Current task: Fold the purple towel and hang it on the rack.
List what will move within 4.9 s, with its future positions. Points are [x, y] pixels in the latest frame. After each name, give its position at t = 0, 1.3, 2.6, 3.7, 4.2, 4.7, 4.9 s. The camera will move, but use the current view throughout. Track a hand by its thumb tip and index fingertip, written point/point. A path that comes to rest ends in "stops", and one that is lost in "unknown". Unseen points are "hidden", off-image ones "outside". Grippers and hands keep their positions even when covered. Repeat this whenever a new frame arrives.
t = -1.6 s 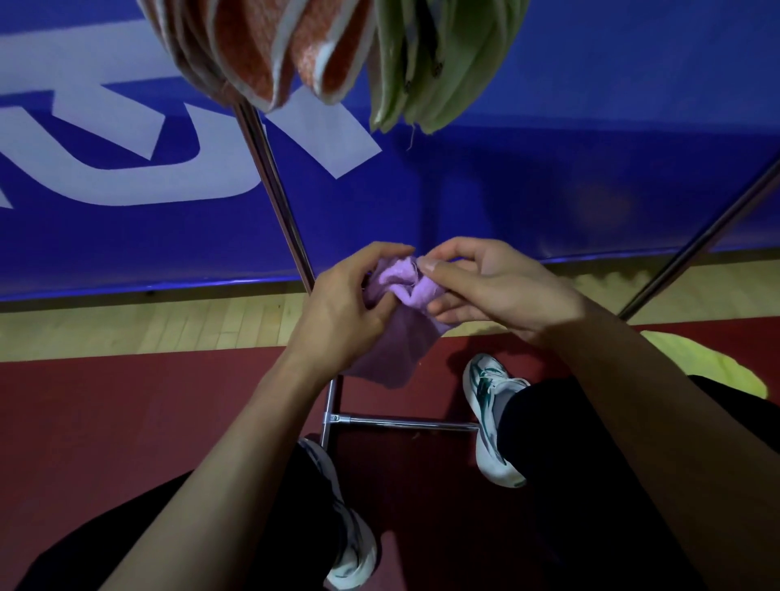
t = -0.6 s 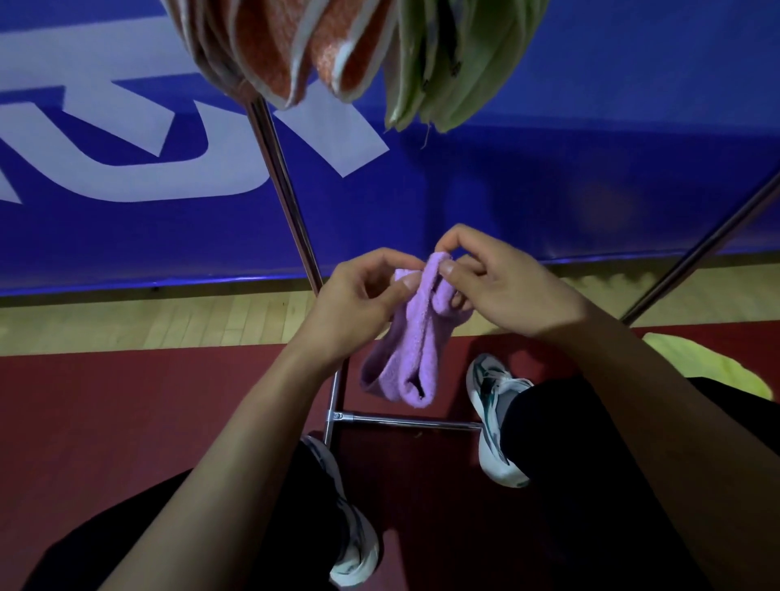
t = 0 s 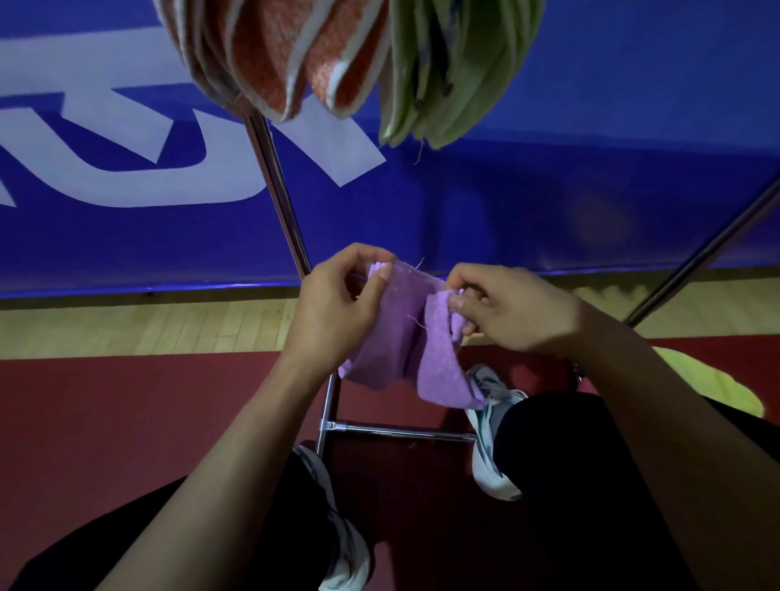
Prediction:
purple towel: [412, 331] [432, 362] [444, 309] [461, 329] [450, 331] [454, 320] [451, 319]
left hand: [385, 265]/[392, 262] [422, 290]/[429, 289] [473, 353]/[417, 292] [393, 358]/[391, 362] [378, 331]/[397, 339] [424, 336]/[425, 307] [415, 323]/[406, 315]
right hand: [450, 297]/[451, 308] [430, 297]/[445, 305] [444, 244]/[449, 267] [471, 247]/[483, 276] [472, 250]/[484, 268] [488, 247]/[500, 265] [477, 308]/[493, 297]

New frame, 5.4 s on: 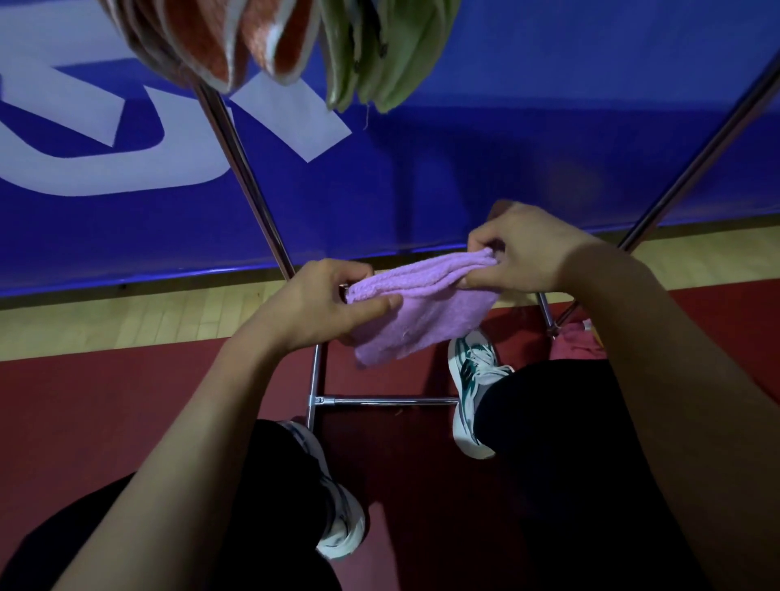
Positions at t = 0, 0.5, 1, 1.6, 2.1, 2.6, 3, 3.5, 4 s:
purple towel: [422, 305] [417, 300] [426, 357] [467, 269] [598, 268] outside outside outside outside
left hand: [395, 300]/[356, 311] [392, 260]/[358, 276] [423, 378]/[419, 333] [422, 277]/[405, 224] [691, 224]/[596, 201] unknown
right hand: [458, 283]/[483, 273] [455, 284]/[477, 261] [420, 304]/[457, 313] [496, 199]/[484, 194] [626, 129]/[576, 182] outside outside outside outside

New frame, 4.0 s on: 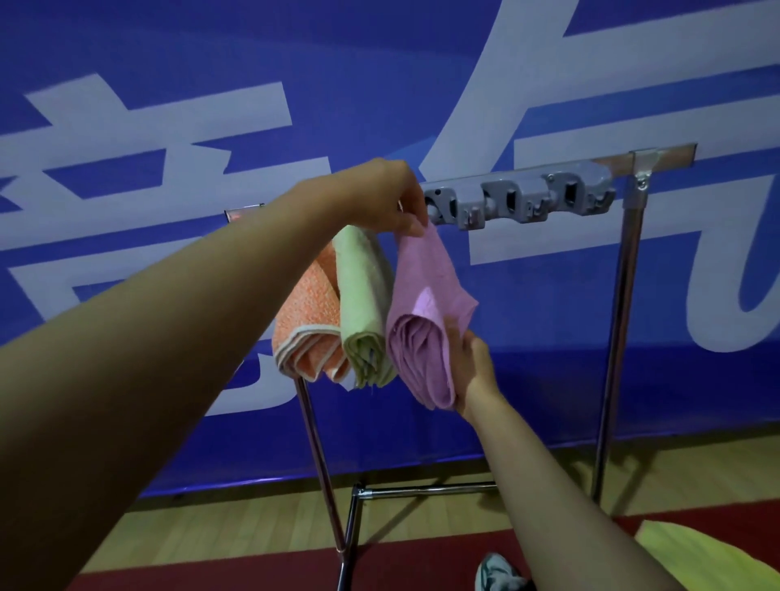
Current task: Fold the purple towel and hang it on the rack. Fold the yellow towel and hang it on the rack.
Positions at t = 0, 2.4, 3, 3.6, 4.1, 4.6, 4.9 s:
purple towel: [428, 314] hidden hidden hidden hidden [364, 375] [364, 375]
yellow towel with white trim: [707, 561] [707, 561] [709, 559] [711, 557] [702, 497] [486, 455] [395, 553]
left hand: [415, 224]/[423, 220] [679, 523]/[696, 539] unknown

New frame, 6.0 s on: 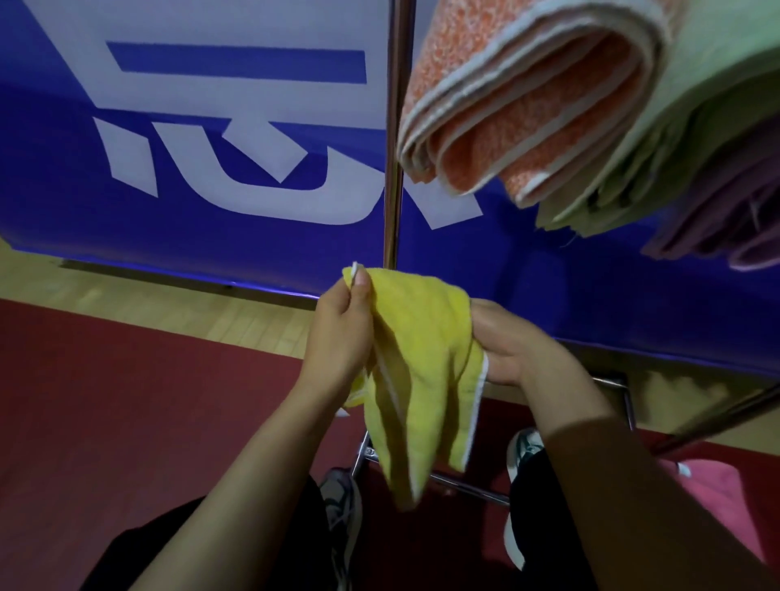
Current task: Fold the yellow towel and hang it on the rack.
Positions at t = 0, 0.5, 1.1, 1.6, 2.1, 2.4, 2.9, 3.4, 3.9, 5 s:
yellow towel with white trim: [417, 366] [396, 356] [381, 356] [414, 372] [423, 354] [430, 389] [410, 433] [382, 384] [389, 439] [380, 393]
left hand: [360, 264]/[382, 302] [338, 291]/[350, 295] [265, 285]/[281, 281] [295, 295]/[304, 317] [294, 275]/[309, 273] [361, 356]/[344, 337] [410, 320]/[425, 328] [357, 282]/[370, 310] [422, 317]/[435, 375] [358, 286]/[359, 323]
right hand: [424, 315]/[418, 321] [469, 303]/[470, 304] [508, 279]/[502, 274] [544, 268]/[541, 279] [553, 258]/[543, 272] [471, 292]/[474, 300] [398, 369]/[406, 328] [419, 388]/[437, 383] [419, 354]/[414, 341] [403, 361]/[434, 381]

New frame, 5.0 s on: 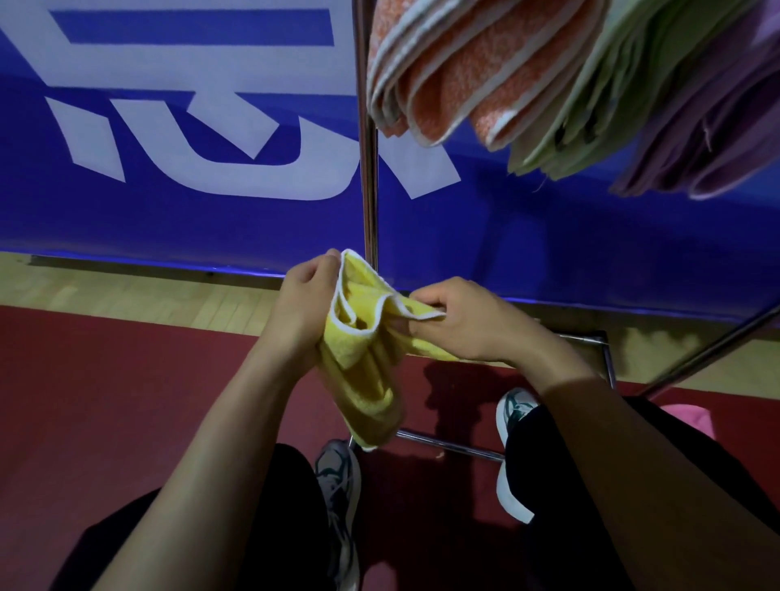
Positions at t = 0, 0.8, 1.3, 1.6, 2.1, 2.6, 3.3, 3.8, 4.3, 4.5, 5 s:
yellow towel with white trim: [366, 341] [359, 329] [355, 338] [381, 355] [416, 366] [384, 397] [419, 409] [400, 394] [403, 347] [426, 337] [430, 345]
left hand: [339, 250]/[343, 286] [341, 224]/[341, 263] [334, 256]/[321, 291] [353, 321]/[325, 340] [402, 288]/[399, 313] [399, 304]/[417, 301] [406, 329]/[421, 325] [402, 324]/[413, 325] [297, 356]/[320, 338] [291, 378]/[310, 368] [293, 303]/[324, 299]
right hand: [388, 320]/[420, 336] [387, 355]/[399, 365] [430, 285]/[431, 291] [419, 276]/[423, 273] [410, 285]/[408, 289] [418, 306]/[431, 305] [422, 326]/[438, 322] [414, 326]/[408, 309] [464, 259]/[477, 264] [510, 255]/[519, 255] [562, 243]/[549, 241]

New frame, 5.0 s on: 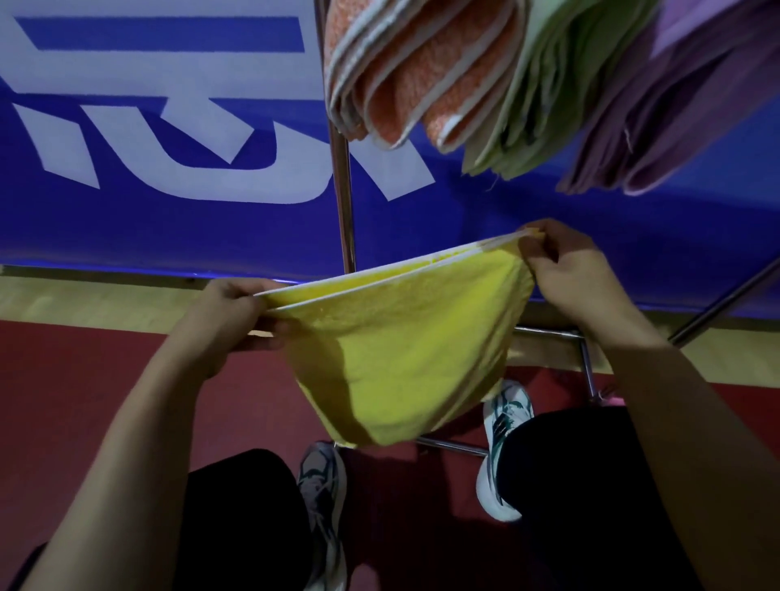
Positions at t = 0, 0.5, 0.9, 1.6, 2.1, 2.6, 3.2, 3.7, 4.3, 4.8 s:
yellow towel with white trim: [402, 341] [408, 325] [416, 358] [383, 383] [340, 343] [337, 336] [343, 326] [396, 348] [395, 347] [398, 378]
left hand: [267, 304]/[298, 299] [270, 330]/[291, 329] [283, 365]/[292, 368] [390, 303]/[376, 329] [249, 245]/[247, 285] [226, 248]/[226, 282] [259, 252]/[262, 286] [361, 284]/[373, 307] [365, 297]/[376, 320] [390, 311]/[401, 319]
right hand: [524, 239]/[513, 238] [500, 252]/[488, 258] [481, 259]/[477, 267] [384, 310]/[396, 308] [415, 378]/[422, 370] [443, 340]/[454, 344] [428, 310]/[424, 307] [415, 289]/[424, 288] [394, 281]/[403, 279] [386, 304]/[383, 294]

